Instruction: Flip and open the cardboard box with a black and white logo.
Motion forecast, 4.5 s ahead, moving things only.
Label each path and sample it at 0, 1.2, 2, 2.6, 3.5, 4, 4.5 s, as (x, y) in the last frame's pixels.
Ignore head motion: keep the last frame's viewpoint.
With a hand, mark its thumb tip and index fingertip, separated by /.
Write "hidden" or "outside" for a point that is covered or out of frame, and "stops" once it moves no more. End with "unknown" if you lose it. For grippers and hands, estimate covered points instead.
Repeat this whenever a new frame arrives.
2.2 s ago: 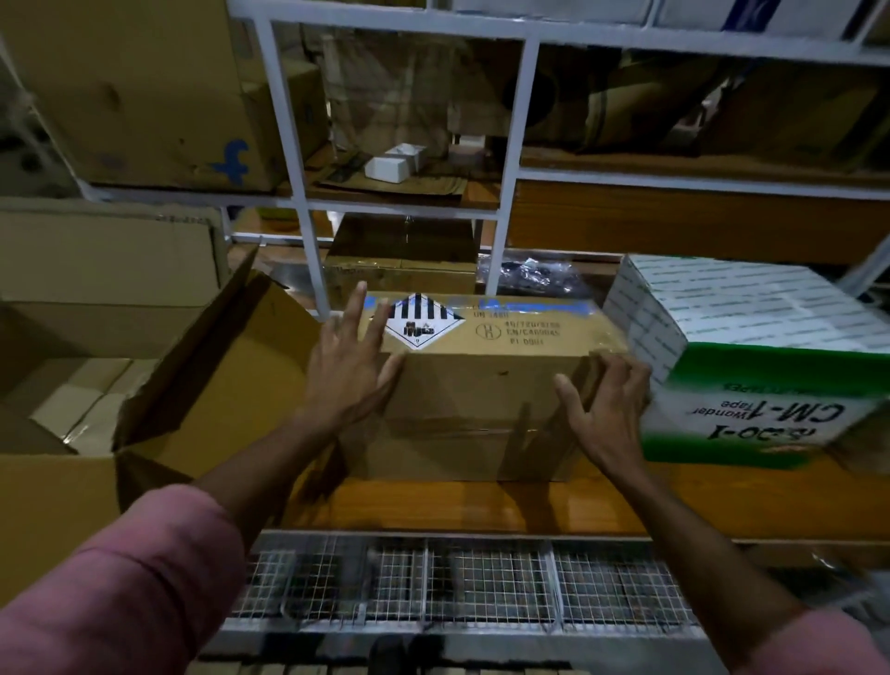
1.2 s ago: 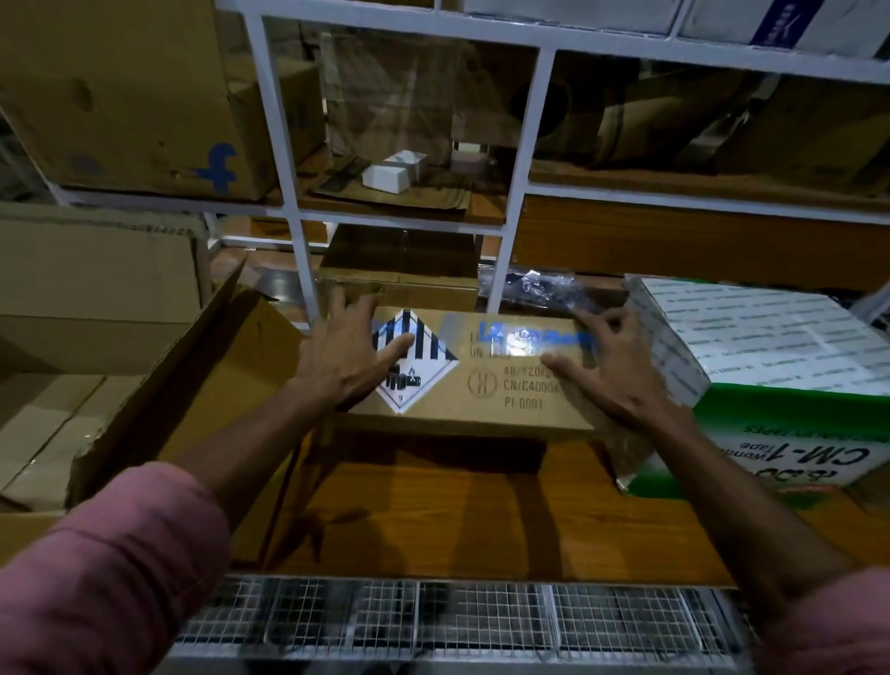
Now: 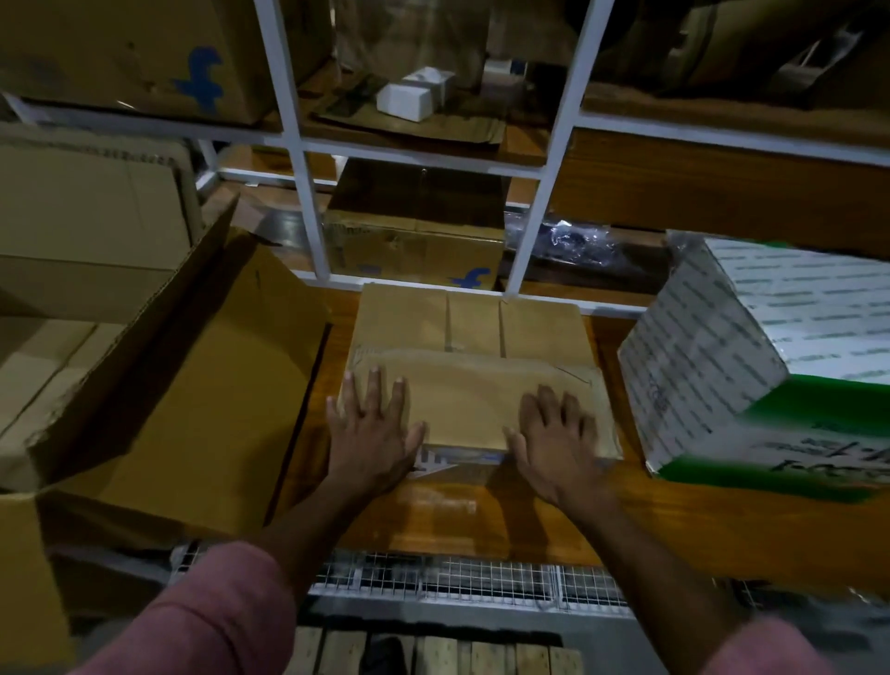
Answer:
brown cardboard box with black and white logo: (470, 390) (476, 403) (464, 403) (445, 403) (483, 424) (481, 436) (486, 433)
left hand: (422, 423)/(397, 378) (457, 479)/(461, 446) (478, 473)/(498, 450) (472, 463)/(457, 459) (432, 441)/(405, 416) (416, 457)/(396, 439) (422, 457)/(400, 423)
right hand: (512, 427)/(530, 398) (488, 489)/(479, 447) (540, 427)/(563, 391) (579, 452)/(588, 421) (491, 474)/(498, 477) (487, 485)/(485, 483) (486, 451)/(485, 445)

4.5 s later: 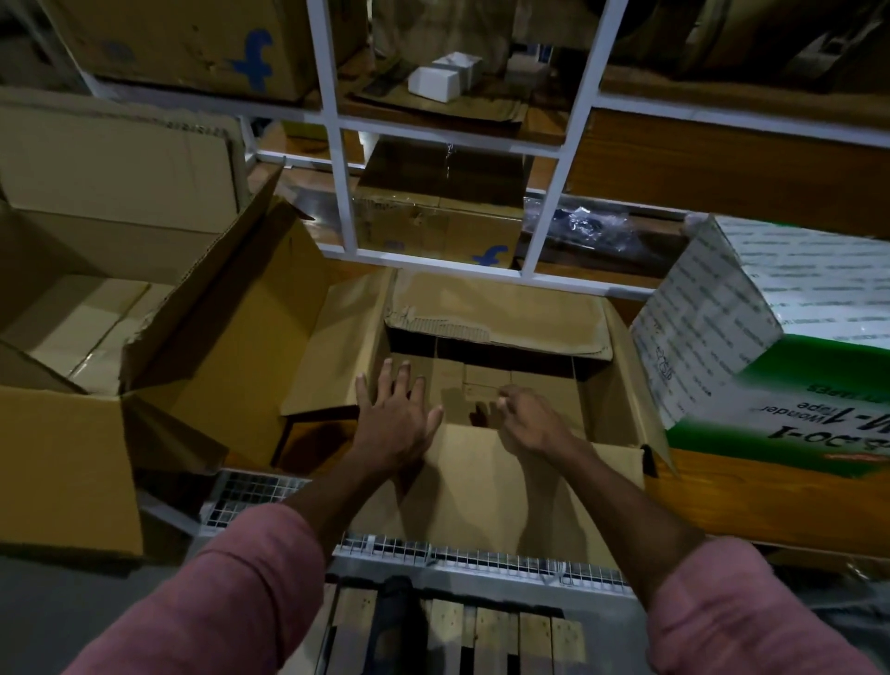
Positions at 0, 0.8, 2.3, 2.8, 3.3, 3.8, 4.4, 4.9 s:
brown cardboard box with black and white logo: (498, 387) (498, 421) (488, 385) (495, 368) (518, 317) (506, 164) (159, 66) (95, 124)
left hand: (439, 403)/(420, 376) (464, 301)/(448, 261) (440, 476)/(403, 406) (439, 451)/(406, 372) (449, 443)/(402, 341) (313, 379)/(227, 87) outside outside
right hand: (497, 403)/(496, 401) (482, 305)/(498, 274) (548, 480)/(588, 444) (553, 454)/(602, 408) (633, 472)/(700, 406) (679, 323)/(851, 200) outside outside

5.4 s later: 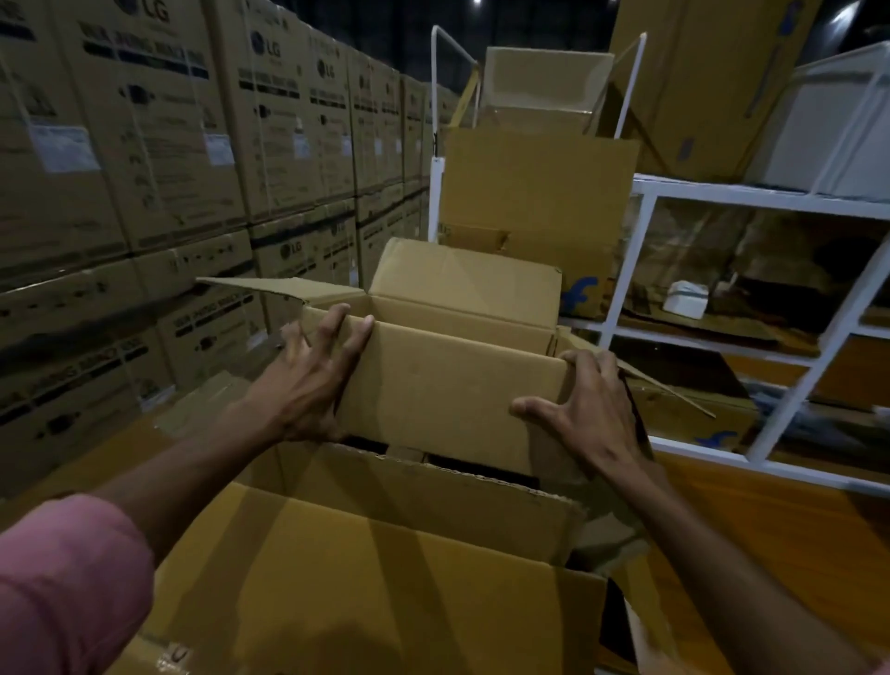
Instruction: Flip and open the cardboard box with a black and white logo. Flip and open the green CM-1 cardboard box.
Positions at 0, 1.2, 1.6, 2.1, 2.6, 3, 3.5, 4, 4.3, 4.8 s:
brown cardboard box with black and white logo: (452, 369) (439, 447) (436, 455) (407, 452) stops
green and white CM-1 cardboard box: outside outside outside outside outside outside outside outside outside (888, 499)
left hand: (356, 443)/(365, 319) (317, 474)/(322, 478) (348, 437)/(357, 435) (484, 434)/(482, 365) (782, 519)/(779, 439) outside outside outside outside outside
right hand: (514, 399)/(561, 356) (485, 458)/(512, 466) (474, 476)/(489, 482) (501, 413)/(535, 363) (815, 493)/(833, 443) outside outside outside outside outside

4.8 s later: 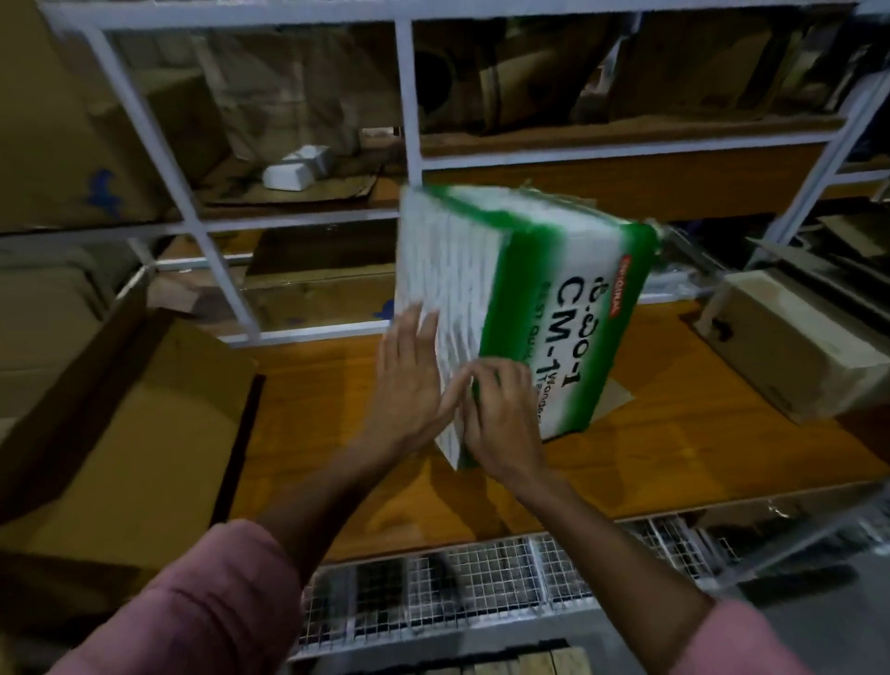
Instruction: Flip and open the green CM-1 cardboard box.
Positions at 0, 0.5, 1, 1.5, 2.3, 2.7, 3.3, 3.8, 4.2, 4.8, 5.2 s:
green and white CM-1 cardboard box: (517, 320) (446, 338) (373, 349) (437, 394) (442, 395) (433, 421) (436, 418) (444, 413) (448, 408) (431, 399) (430, 395)
left hand: (468, 364)/(431, 309) (442, 349)/(428, 303) (295, 438)/(257, 365) (323, 397)/(307, 353) (362, 385)/(346, 392) (331, 418)/(319, 413) (387, 326)/(358, 281) (396, 319)/(380, 271) (420, 310)/(405, 268) (458, 397)/(445, 393) (463, 380)/(450, 390)
right hand: (468, 390)/(468, 372) (461, 353)/(478, 330) (383, 327)/(412, 294) (353, 407)/(363, 398) (395, 385)/(429, 415) (387, 413)/(411, 430) (417, 324)/(419, 279) (444, 307)/(435, 282) (444, 296)/(438, 274) (550, 382)/(560, 348) (555, 367)/(556, 344)

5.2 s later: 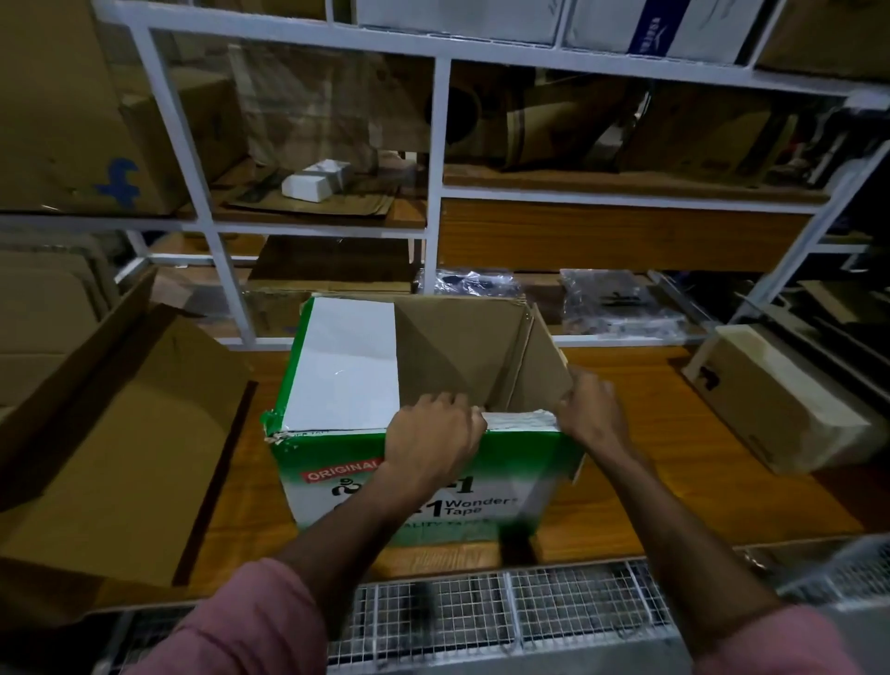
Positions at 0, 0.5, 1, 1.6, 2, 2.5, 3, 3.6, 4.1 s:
green and white CM-1 cardboard box: (428, 418) (437, 416) (420, 415) (390, 415) (346, 452) (386, 442) (405, 434) (420, 420) (419, 411)
left hand: (476, 408)/(460, 416) (406, 388)/(373, 337) (272, 407)/(284, 399) (320, 346)/(304, 324) (332, 331)/(315, 348) (357, 458)/(348, 443) (356, 474)/(331, 411) (367, 512)/(316, 404) (342, 467)/(318, 362)
right hand: (562, 402)/(563, 379) (417, 399)/(412, 395) (263, 382)/(263, 378) (371, 326)/(392, 353) (389, 329)/(398, 340) (444, 454)/(439, 444) (478, 480)/(483, 426) (495, 492)/(538, 401) (497, 438)/(527, 342)

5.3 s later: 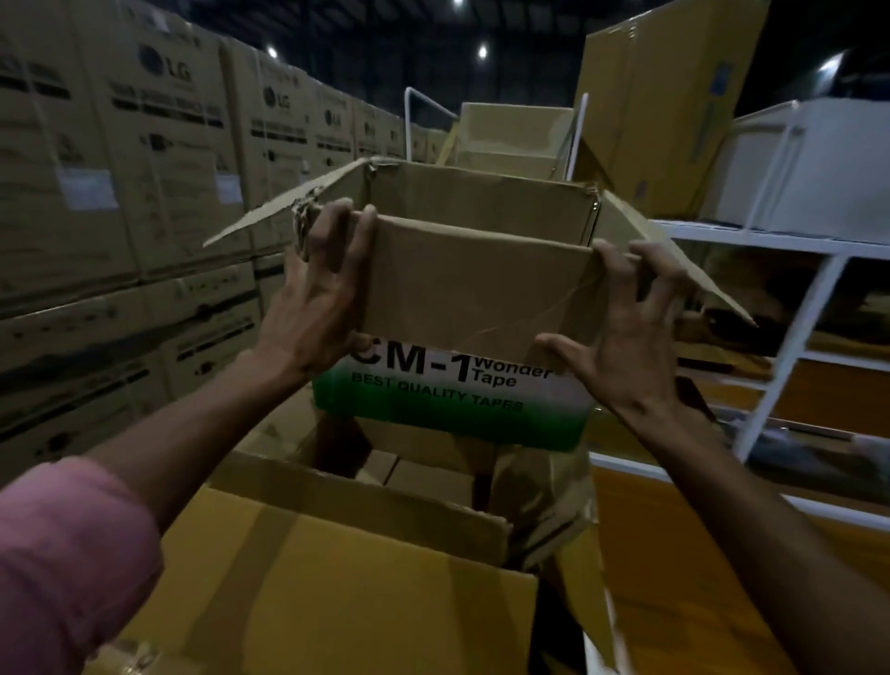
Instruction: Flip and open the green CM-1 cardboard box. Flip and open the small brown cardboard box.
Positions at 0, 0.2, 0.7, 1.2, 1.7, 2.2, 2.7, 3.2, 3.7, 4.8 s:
green and white CM-1 cardboard box: (466, 306) (414, 333) (383, 394) (369, 417) (370, 421) (369, 433) (368, 412) (368, 412) (368, 412) hidden
left hand: (367, 342)/(367, 215) (326, 372)/(323, 258) (307, 453)/(309, 344) (272, 486)/(310, 378) (263, 477)/(316, 410) (383, 463)/(379, 435) (599, 513)/(592, 438) outside outside outside
right hand: (540, 335)/(600, 243) (483, 364)/(527, 283) (440, 433)/(467, 361) (418, 462)/(454, 416) (437, 456)/(463, 433) (440, 453)/(476, 435) (605, 493)/(634, 447) outside outside outside

